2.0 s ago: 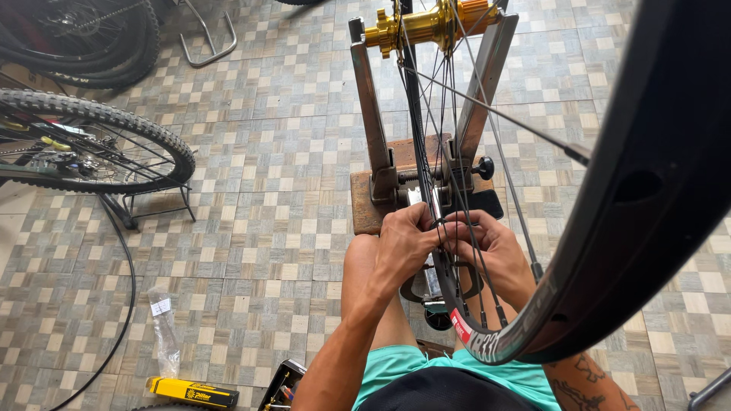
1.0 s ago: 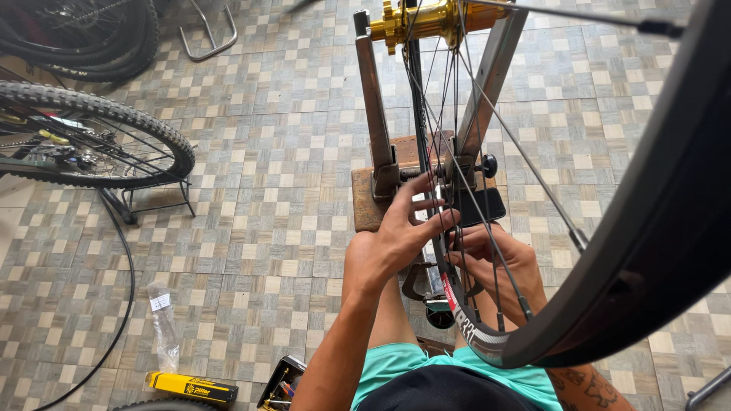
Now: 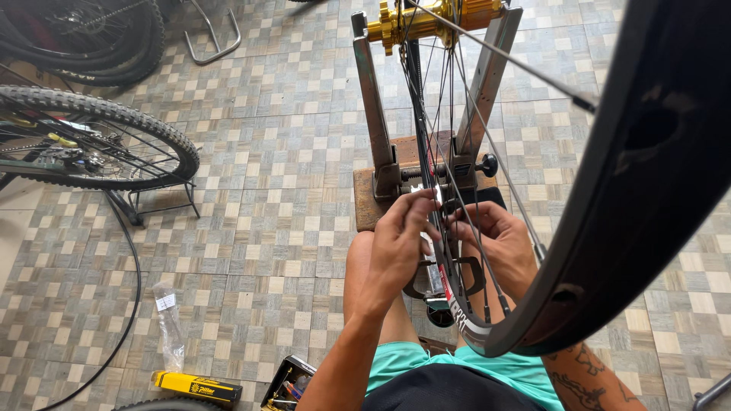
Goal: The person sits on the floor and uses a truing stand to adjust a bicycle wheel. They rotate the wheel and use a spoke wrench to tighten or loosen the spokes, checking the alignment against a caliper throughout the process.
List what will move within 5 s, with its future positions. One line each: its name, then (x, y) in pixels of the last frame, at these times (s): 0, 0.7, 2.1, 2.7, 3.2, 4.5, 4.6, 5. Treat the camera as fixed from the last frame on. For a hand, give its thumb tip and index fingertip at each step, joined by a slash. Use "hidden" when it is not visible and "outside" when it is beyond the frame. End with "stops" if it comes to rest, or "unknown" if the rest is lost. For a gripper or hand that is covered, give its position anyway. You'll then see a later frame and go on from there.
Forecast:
small black loop spoke wrench: (449, 219) (454, 234) (462, 232) (449, 237) (442, 226) stops
left hand: (435, 209)/(436, 196) (450, 210)/(436, 176) (449, 220)/(432, 182) (448, 218)/(425, 197) (455, 228)/(429, 235) (450, 231)/(441, 225) (449, 232)/(438, 224) (448, 216)/(429, 214)
right hand: (461, 227)/(458, 218) (461, 249)/(456, 237) (464, 250)/(463, 239) (447, 255)/(453, 241) (452, 238)/(455, 216) (444, 246)/(457, 233) (444, 246)/(457, 228) (450, 238)/(447, 220)

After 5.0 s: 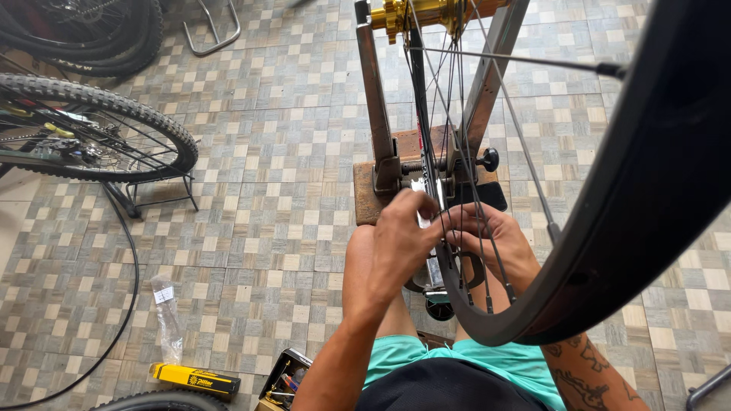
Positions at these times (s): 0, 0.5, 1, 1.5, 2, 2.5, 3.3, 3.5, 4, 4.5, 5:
small black loop spoke wrench: (441, 218) (468, 224) (451, 223) (449, 218) (448, 218) (469, 215) (447, 213) (445, 212) (455, 195) (460, 224) (452, 218)
left hand: (452, 209)/(433, 207) (446, 205)/(438, 176) (434, 203)/(438, 200) (455, 232)/(439, 224) (454, 213)/(436, 217) (462, 215)/(449, 176) (452, 215)/(439, 215) (456, 211)/(432, 216) (448, 200)/(443, 171) (456, 200)/(440, 162) (450, 218)/(441, 214)
right hand: (453, 231)/(450, 213) (470, 238)/(469, 226) (446, 246)/(459, 234) (448, 246)/(461, 215) (460, 230)/(453, 221) (476, 233)/(474, 219) (451, 235)/(465, 208) (452, 228)/(455, 202) (460, 210)/(455, 201) (463, 242)/(461, 232) (444, 243)/(465, 220)

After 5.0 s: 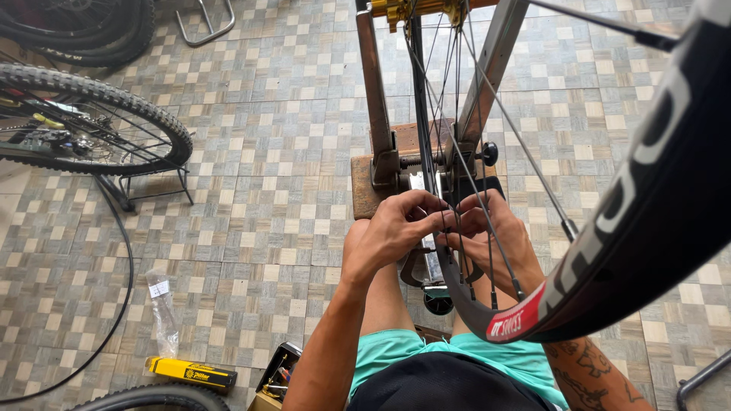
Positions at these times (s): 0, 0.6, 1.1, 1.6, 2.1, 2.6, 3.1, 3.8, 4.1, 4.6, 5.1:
small black loop spoke wrench: (450, 213) (448, 205) (459, 215) (449, 212) (443, 209) (471, 206) (454, 227) (443, 211) (463, 197) (455, 217) (448, 218)
left hand: (448, 214)/(439, 209) (434, 191)/(442, 190) (452, 193)/(441, 159) (446, 208)/(437, 194) (458, 210)/(427, 214) (449, 204)/(436, 160) (449, 198)/(428, 159) (455, 208)/(433, 207) (448, 203)/(450, 180) (453, 191)/(445, 164) (451, 201)/(440, 203)
right hand: (442, 239)/(462, 215) (458, 216)/(457, 206) (464, 228)/(460, 220) (448, 232)/(459, 215) (452, 226)/(455, 198) (469, 220)/(470, 208) (456, 245)/(458, 231) (455, 227)/(453, 206) (469, 206)/(467, 198) (456, 232)/(459, 223) (452, 236)/(455, 227)

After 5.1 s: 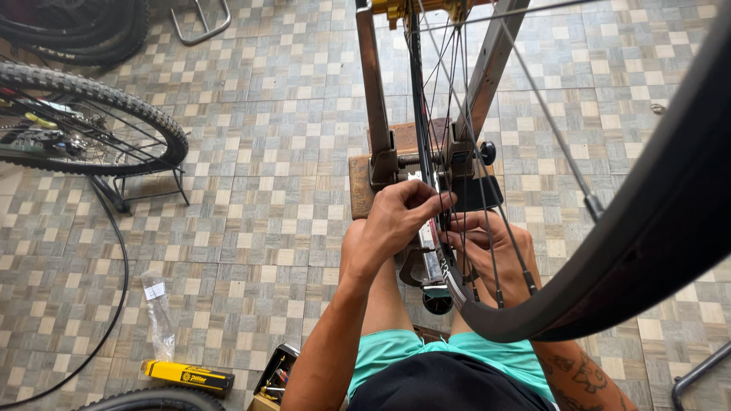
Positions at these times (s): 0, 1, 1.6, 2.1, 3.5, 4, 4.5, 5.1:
small black loop spoke wrench: (447, 218) (468, 190) (451, 219) (447, 211) (456, 212) (448, 217) (443, 208) (464, 187)
left hand: (450, 201)/(439, 203) (438, 198)/(442, 177) (446, 195)/(428, 163) (453, 218)/(435, 214) (452, 192)/(445, 162) (447, 201)/(433, 197) (455, 211)/(431, 217) (450, 211)/(438, 175)
right hand: (451, 237)/(454, 228) (471, 201)/(471, 190) (452, 237)/(455, 225) (445, 236)/(461, 208) (462, 225)/(459, 217) (450, 235)/(456, 223) (449, 226)/(458, 197) (469, 202)/(468, 192)

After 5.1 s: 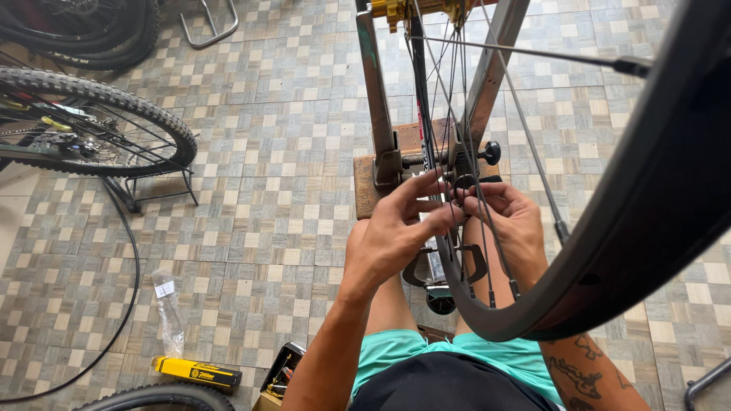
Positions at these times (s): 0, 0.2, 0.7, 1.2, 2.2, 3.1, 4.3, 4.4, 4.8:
small black loop spoke wrench: (465, 186) (473, 199) (463, 212) (449, 209) (476, 192) (449, 214) (465, 183) (469, 184) (473, 202)
left hand: (449, 210)/(438, 174) (454, 206)/(439, 167) (450, 197)/(437, 157) (452, 221)/(440, 213) (458, 210)/(450, 175) (451, 198)/(432, 173) (458, 202)/(451, 184) (455, 202)/(452, 185) (422, 191)/(413, 192)
right hand: (470, 201)/(469, 191) (476, 216)/(478, 207) (463, 229)/(465, 222) (448, 232)/(462, 206) (478, 200)/(478, 195) (450, 231)/(456, 218) (470, 199)/(468, 188) (474, 198)/(473, 187) (474, 215)/(477, 205)

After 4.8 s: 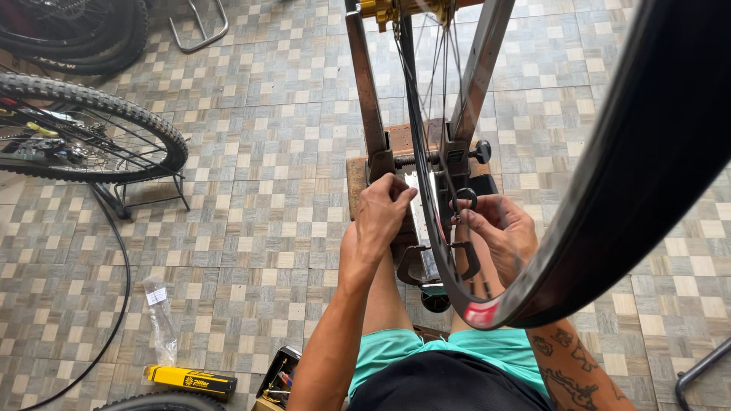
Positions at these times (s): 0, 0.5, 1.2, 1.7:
small black loop spoke wrench: (465, 200) (473, 212) (476, 216) (475, 218)
left hand: (415, 189)/(406, 191) (397, 188)/(390, 191) stops
right hand: (466, 213)/(470, 203) (475, 224)/(477, 215) (479, 228)/(481, 218) (477, 231)/(480, 221)

